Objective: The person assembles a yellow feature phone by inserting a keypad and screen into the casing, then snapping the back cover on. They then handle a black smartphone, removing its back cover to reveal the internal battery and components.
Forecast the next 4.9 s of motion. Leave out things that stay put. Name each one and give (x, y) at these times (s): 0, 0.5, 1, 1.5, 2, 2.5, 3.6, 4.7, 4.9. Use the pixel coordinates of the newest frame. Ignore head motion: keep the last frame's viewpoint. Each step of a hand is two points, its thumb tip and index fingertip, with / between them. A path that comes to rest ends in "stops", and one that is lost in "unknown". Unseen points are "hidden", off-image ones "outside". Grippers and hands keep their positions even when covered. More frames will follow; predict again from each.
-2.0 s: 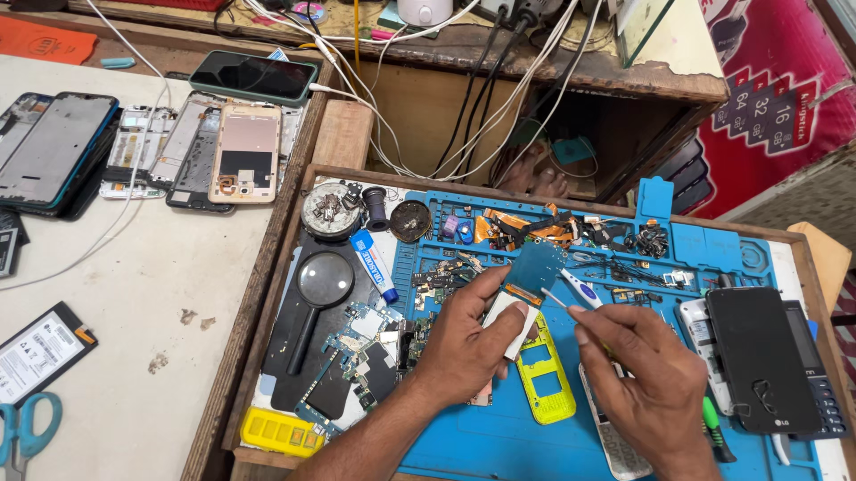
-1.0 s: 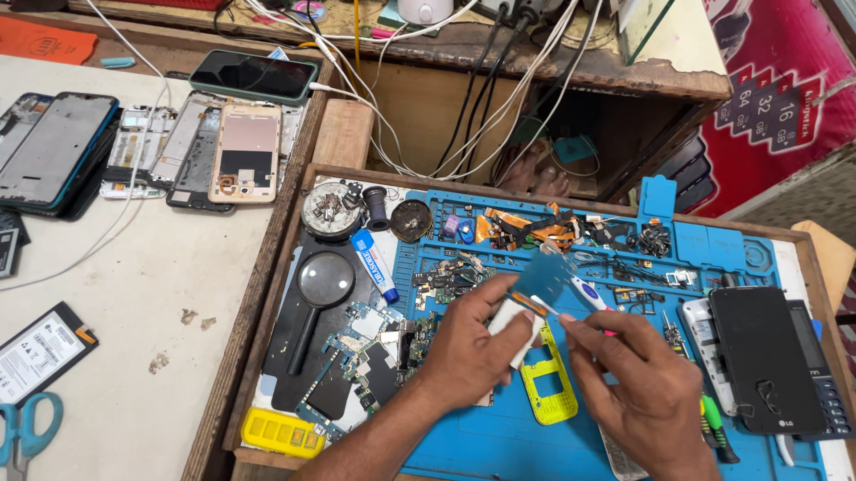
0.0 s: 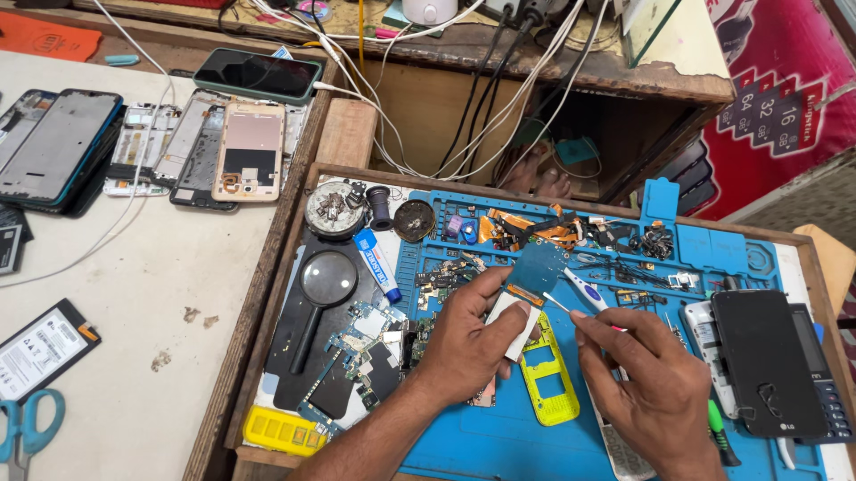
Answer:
feature phone circuit board with screen and keypad: (524, 297) (528, 298) (540, 307) (531, 304) (524, 294) (527, 281) (546, 284) (575, 332) (575, 333)
translucent yellow screwdriver: (564, 309) (561, 314) (553, 317) (553, 313) (559, 311) (616, 289) (618, 356) (635, 286) (643, 328)
left hand: (524, 307)/(537, 284) (535, 313)/(543, 279) (547, 323)/(557, 292) (538, 316)/(544, 283) (530, 310)/(532, 274) (519, 289)/(541, 263) (518, 289)/(538, 264) (551, 327)/(582, 314) (560, 335)/(583, 315)
right hand: (580, 341)/(581, 317) (576, 349)/(574, 317) (565, 354)/(564, 323) (566, 353)/(565, 321) (575, 351)/(571, 320) (616, 321)/(608, 295) (563, 357)/(575, 312) (636, 319)/(629, 296) (616, 330)/(624, 303)

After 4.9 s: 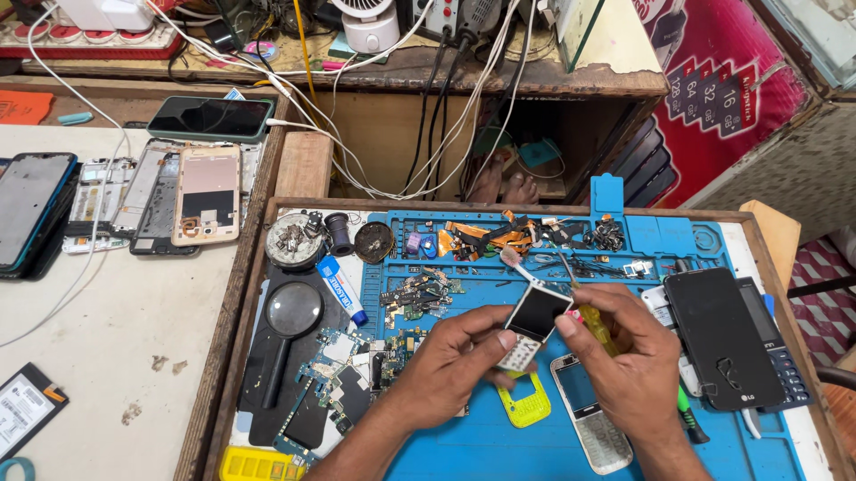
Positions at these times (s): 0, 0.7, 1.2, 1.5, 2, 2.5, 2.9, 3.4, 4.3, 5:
feature phone circuit board with screen and keypad: (528, 331) (539, 350) (538, 348) (537, 340) (511, 328) (514, 339) (503, 352) (507, 364) (510, 341) (526, 352)
translucent yellow screwdriver: (590, 318) (594, 352) (593, 353) (586, 345) (571, 335) (572, 327) (568, 335) (575, 346) (576, 335) (563, 293)
left hand: (511, 335)/(534, 313) (526, 369)/(526, 341) (526, 368)/(528, 340) (523, 358)/(529, 331) (487, 309)/(517, 294) (486, 313)/(523, 304) (488, 321)/(522, 315) (506, 335)/(534, 339) (521, 350)/(522, 325) (505, 330)/(521, 315)
right hand: (566, 323)/(571, 296) (560, 362)/(564, 333) (557, 361)/(562, 332) (552, 351)/(556, 319) (544, 339)/(537, 313) (555, 330)/(545, 312) (553, 361)/(545, 312) (540, 382)/(533, 319) (550, 353)/(548, 339) (566, 315)/(557, 321)

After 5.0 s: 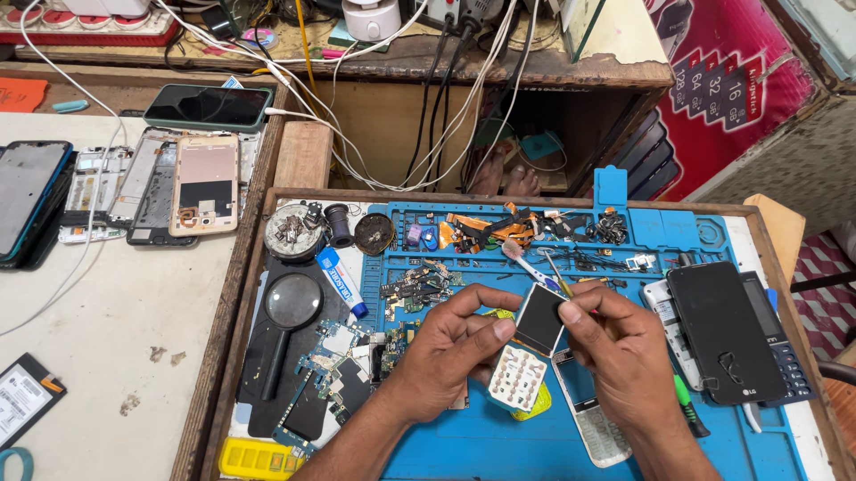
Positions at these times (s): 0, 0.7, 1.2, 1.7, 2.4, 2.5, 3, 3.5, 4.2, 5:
feature phone circuit board with screen and keypad: (528, 347) (511, 305) (512, 324) (525, 329) (531, 330) (531, 331) (532, 355) (527, 345) (542, 344) (526, 336)
translucent yellow screwdriver: (566, 289) (583, 300) (587, 309) (587, 309) (583, 320) (584, 320) (587, 339) (589, 330) (587, 330) (572, 330)
left hand: (507, 325)/(524, 311) (512, 323)/(518, 277) (490, 305)/(533, 308) (506, 326)/(542, 313) (523, 356)/(537, 306) (525, 362)/(538, 306) (534, 390)/(539, 321) (514, 353)/(510, 316) (527, 379)/(522, 355) (522, 373)/(525, 313)
right hand: (569, 311)/(560, 317) (566, 319)/(560, 311) (565, 318)/(564, 296) (569, 321)/(562, 298) (553, 344)/(553, 293) (552, 359)/(554, 295) (555, 383)/(554, 319) (554, 352)/(560, 313) (562, 341)/(561, 312) (543, 365)/(544, 302)

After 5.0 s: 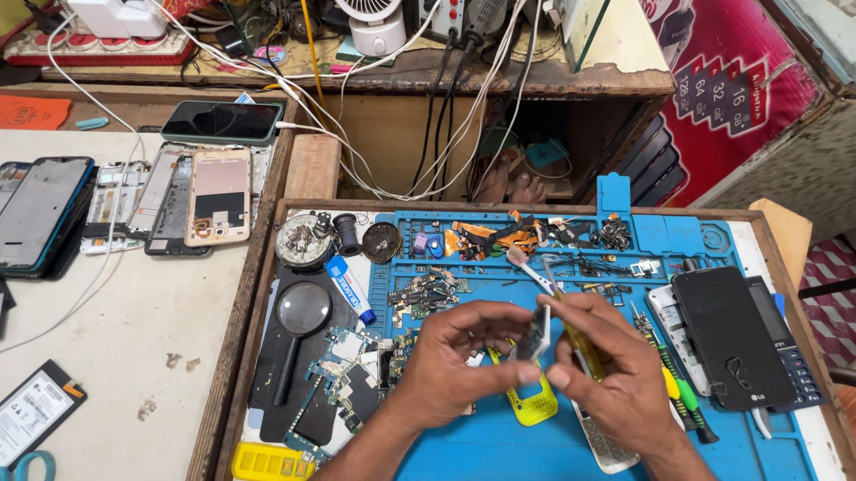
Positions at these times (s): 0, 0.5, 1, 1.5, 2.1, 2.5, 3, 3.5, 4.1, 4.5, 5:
feature phone circuit board with screen and keypad: (531, 341) (437, 288) (460, 288) (473, 295) (510, 331) (517, 344) (517, 338) (523, 341) stops
yellow phone casing: (530, 398) (530, 398) (530, 398) (520, 376) (521, 348) (519, 340) (521, 334) (517, 334) (510, 339) (507, 340) (508, 346)
translucent yellow screwdriver: (576, 334) (537, 318) (550, 394) stops
left hand: (528, 377)/(530, 318) (427, 267)/(449, 260) (442, 277)/(447, 260) (451, 282)/(453, 268) (494, 314)/(493, 299) (499, 328)/(499, 311) (506, 324)/(505, 292) (516, 342)/(500, 300) (512, 344)/(490, 276) (509, 333)/(503, 294) (507, 337)/(504, 303)
right hand: (549, 370)/(548, 306) (534, 335)/(534, 318) (509, 358)/(531, 326) (526, 349)/(533, 334) (545, 334)/(544, 312) (549, 331)/(545, 313) (553, 327)/(543, 311) (549, 343)/(551, 313) (548, 342)/(543, 308) (549, 344)/(546, 309) (545, 347)/(547, 318)

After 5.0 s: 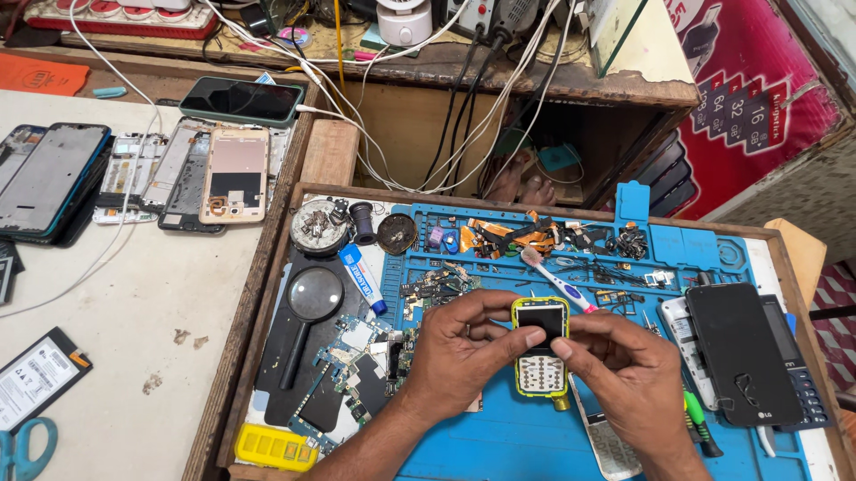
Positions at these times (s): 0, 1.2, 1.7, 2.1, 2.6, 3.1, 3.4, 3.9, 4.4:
feature phone circuit board with screen and keypad: (540, 349) (542, 321) (563, 353) (559, 353) (539, 339) (443, 265) (412, 248) (377, 228) (520, 327)
yellow phone casing: (540, 347) (542, 321) (563, 353) (560, 349) (539, 337) (442, 265) (411, 248) (377, 228) (521, 327)
left hand: (530, 338)/(528, 303) (529, 334)/(523, 281) (549, 372)/(558, 316) (551, 354)/(553, 315) (529, 330)/(537, 303) (415, 256)/(417, 245) (378, 243)/(382, 221) (345, 219)/(353, 196) (510, 316)/(504, 268)
right hand: (564, 351)/(566, 322) (563, 337)/(558, 295) (592, 324)/(579, 302) (580, 345)/(569, 314) (562, 352)/(570, 296) (476, 412)/(463, 372) (479, 418)/(472, 365) (627, 312)/(634, 283) (608, 450)/(632, 416)

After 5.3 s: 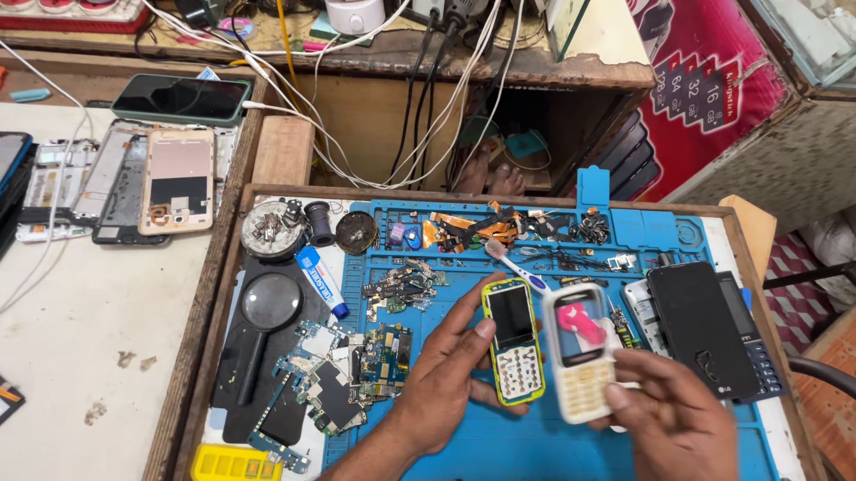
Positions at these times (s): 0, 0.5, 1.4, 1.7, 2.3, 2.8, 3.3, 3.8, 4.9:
feature phone circuit board with screen and keypad: (514, 342) (511, 360) hidden hidden hidden hidden hidden hidden hidden
yellow phone casing: (514, 342) (508, 349) (519, 339) (526, 343) (539, 351) (549, 375) (545, 373) (523, 349) (526, 351)
white phone front cover with keypad: (582, 353) (508, 355) (514, 356) (518, 359) (566, 383) (582, 422) (593, 394) (528, 365) (504, 378)
left hand: (487, 322)/(500, 279) (497, 334)/(512, 288) (522, 354)/(524, 289) (511, 344)/(527, 314) (534, 385)/(547, 328) (528, 388)/(540, 352) (531, 366)/(574, 379) (516, 345)/(548, 346) (523, 361)/(537, 327)
right hand: (616, 392)/(621, 355) (549, 377)/(557, 334) (518, 399)/(546, 336) (517, 399)/(538, 347) (550, 377)/(572, 321) (557, 422)/(570, 370) (601, 331)/(590, 318) (515, 435)/(553, 286) (515, 442)/(558, 294)

